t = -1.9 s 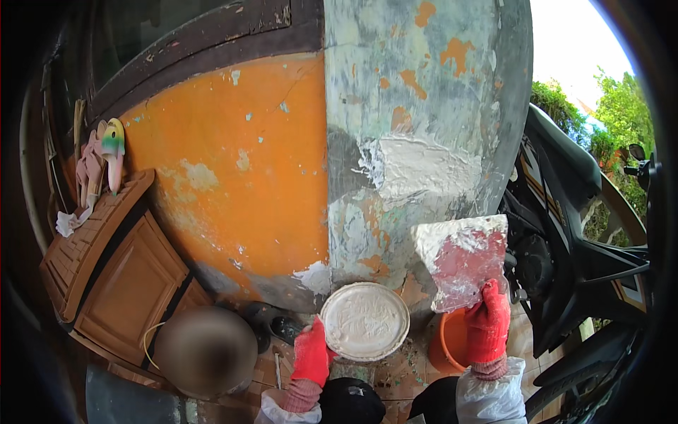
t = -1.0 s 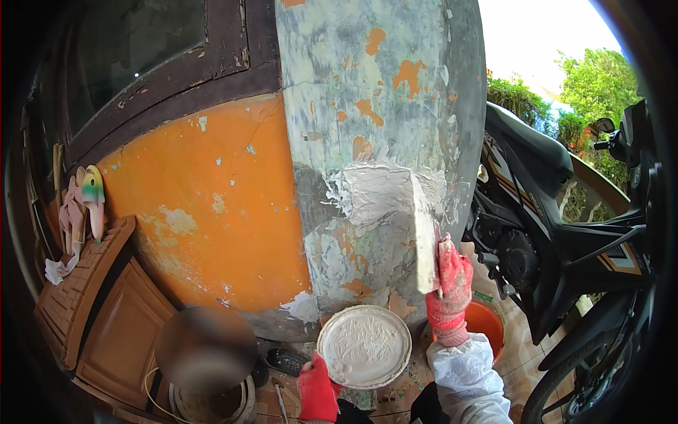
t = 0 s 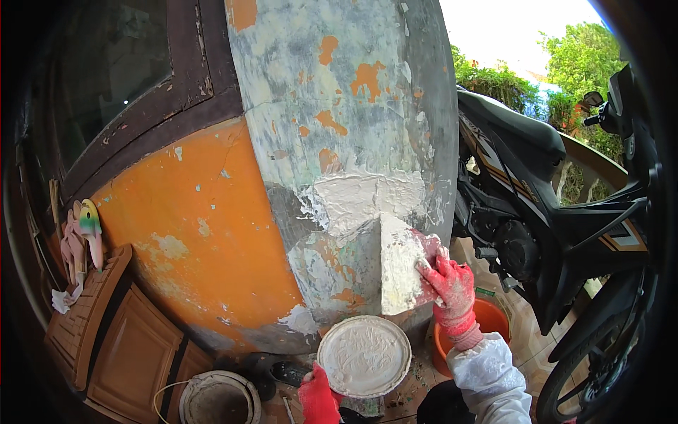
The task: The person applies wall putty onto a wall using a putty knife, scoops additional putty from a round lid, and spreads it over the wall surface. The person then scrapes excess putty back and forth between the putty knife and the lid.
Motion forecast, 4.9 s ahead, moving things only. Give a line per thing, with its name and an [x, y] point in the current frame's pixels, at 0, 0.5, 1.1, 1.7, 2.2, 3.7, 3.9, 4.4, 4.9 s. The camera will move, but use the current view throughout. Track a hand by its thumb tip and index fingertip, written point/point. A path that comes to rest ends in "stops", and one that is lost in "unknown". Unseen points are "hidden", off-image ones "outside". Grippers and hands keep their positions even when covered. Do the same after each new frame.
wide red putty knife: [408, 263] [430, 204] [443, 203] [408, 201] [398, 201] [403, 308] [405, 307] [405, 332] [432, 309]
round white lid with putty: [364, 356] [365, 355] [368, 353] [368, 351] [369, 350] [390, 361] stops
left hand: [313, 364]/[322, 363] [314, 363]/[322, 364] [316, 361]/[326, 361] [318, 358]/[331, 360] [320, 362]/[333, 363] [346, 351]/[351, 366] stops
right hand: [428, 288]/[421, 263] [450, 227]/[445, 227] [464, 224]/[459, 229] [440, 219]/[434, 226] [429, 221]/[424, 224] [429, 307]/[425, 313] [435, 303]/[429, 305] [432, 319]/[428, 322] [462, 299]/[461, 304]

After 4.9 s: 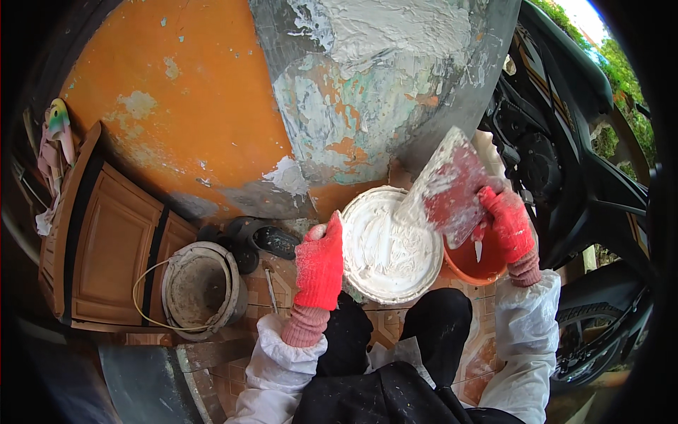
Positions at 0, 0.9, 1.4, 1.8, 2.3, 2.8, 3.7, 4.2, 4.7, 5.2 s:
wide red putty knife: [447, 189] [455, 177] [435, 218] [454, 197] [462, 198] [463, 216] [454, 234] [454, 223] [430, 236] [412, 237]
round white lid with putty: [390, 245] [387, 230] [386, 232] [387, 235] [390, 237] [390, 243] [386, 240] [382, 231] [390, 241] [390, 239]
left hand: [336, 214]/[342, 234] [330, 205]/[334, 221] [328, 205]/[339, 220] [331, 208]/[337, 227] [332, 208]/[342, 225] [336, 205]/[343, 227] [332, 202]/[341, 218] [327, 204]/[334, 225] [341, 208]/[343, 234] [342, 209]/[347, 233]
right hand: [485, 189]/[481, 194] [488, 181]/[481, 191] [475, 206]/[469, 211] [492, 190]/[486, 200] [497, 188]/[492, 195] [492, 194]/[491, 199] [484, 208]/[483, 217] [494, 207]/[485, 218] [467, 227]/[461, 222] [456, 224]/[447, 235]

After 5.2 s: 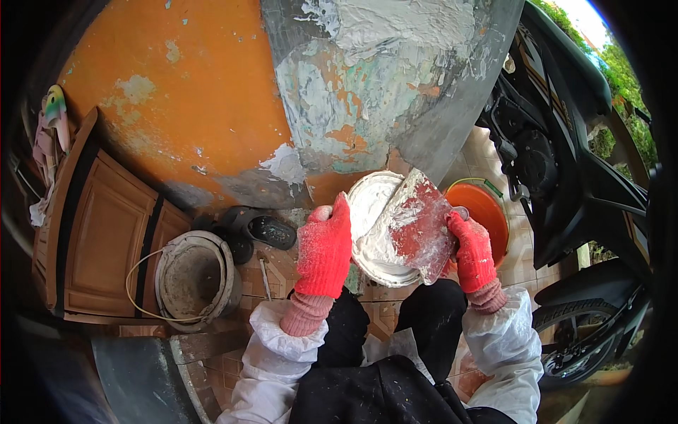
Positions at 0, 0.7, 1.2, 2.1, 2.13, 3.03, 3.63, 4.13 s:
wide red putty knife: [411, 228] [427, 236] [412, 223] [448, 191] [449, 189] [443, 193] [440, 208] [453, 225]
round white lid with putty: [390, 229] [384, 216] [385, 218] [396, 192] [396, 191] [406, 192] [413, 195] [408, 184]
left hand: [342, 198]/[346, 223] [334, 191]/[343, 210] [334, 198]/[342, 215] [324, 188]/[336, 191] [324, 187]/[336, 189] [339, 143]/[341, 172] [365, 132]/[359, 157] [351, 129]/[354, 159]
right hand: [455, 216]/[446, 227] [470, 229]/[462, 244] [458, 224]/[448, 237] [498, 216]/[480, 215] [497, 219]/[484, 211] [481, 228]/[470, 194] [478, 239]/[468, 209] [483, 257]/[478, 223]

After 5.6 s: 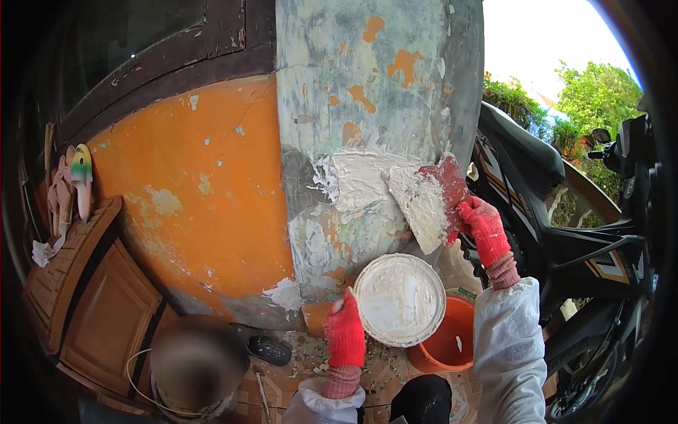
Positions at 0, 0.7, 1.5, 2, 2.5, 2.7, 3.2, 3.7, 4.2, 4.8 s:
wide red putty knife: [428, 199] [445, 194] [425, 205] [414, 202] [433, 221] [445, 192] [410, 191] [392, 193] [394, 197] [407, 209]
right hand: [462, 205]/[456, 207] [478, 191]/[473, 191] [467, 240]/[452, 210] [436, 227]/[422, 202] [458, 244]/[447, 213] [468, 232]/[467, 207] [431, 193]/[436, 193] [423, 199]/[425, 201] [423, 203]/[423, 210] [435, 214]/[434, 222]

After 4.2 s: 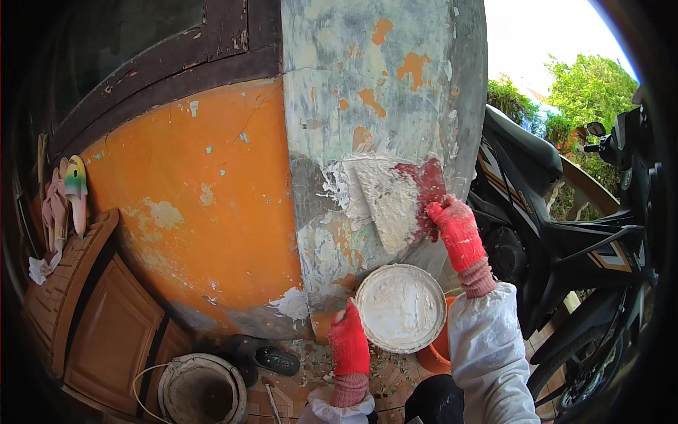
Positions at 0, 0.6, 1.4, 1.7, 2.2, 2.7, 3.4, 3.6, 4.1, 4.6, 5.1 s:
wide red putty knife: [403, 201] [416, 213] [424, 206] [400, 198] [414, 220] [421, 181] [446, 188] [406, 200] [410, 205] [427, 215] [420, 217]
right hand: [432, 207]/[432, 213] [444, 217]/[443, 224] [446, 212]/[444, 217] [429, 205]/[427, 213] [444, 223]/[444, 227] [442, 172]/[448, 167] [468, 183]/[472, 181] [439, 194]/[445, 192] [441, 206]/[442, 211] [452, 219]/[450, 225] [444, 219]/[442, 223]

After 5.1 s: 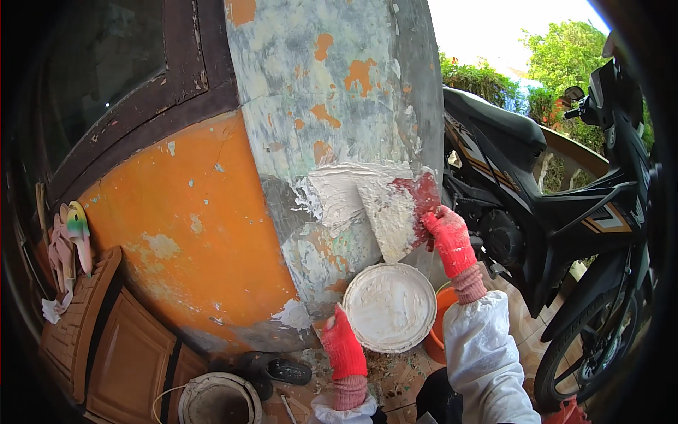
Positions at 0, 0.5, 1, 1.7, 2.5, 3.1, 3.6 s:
wide red putty knife: [399, 214] [407, 213] [447, 196] [445, 254] [447, 296] [474, 321] [482, 342]
round white lid with putty: [389, 307] [388, 308] [391, 306] [389, 303] [411, 329] [429, 343] [435, 350]
left hand: [338, 308]/[352, 315] [335, 309]/[348, 315] [341, 307]/[350, 310] [337, 305]/[349, 311] [358, 309]/[367, 317] [391, 318]/[391, 330] [413, 317]/[402, 330]
right hand: [423, 213]/[423, 217] [428, 217]/[428, 221] [472, 202]/[466, 204] [474, 244]/[467, 253] [450, 273]/[450, 288] [481, 298]/[480, 315] [495, 316]/[494, 335]

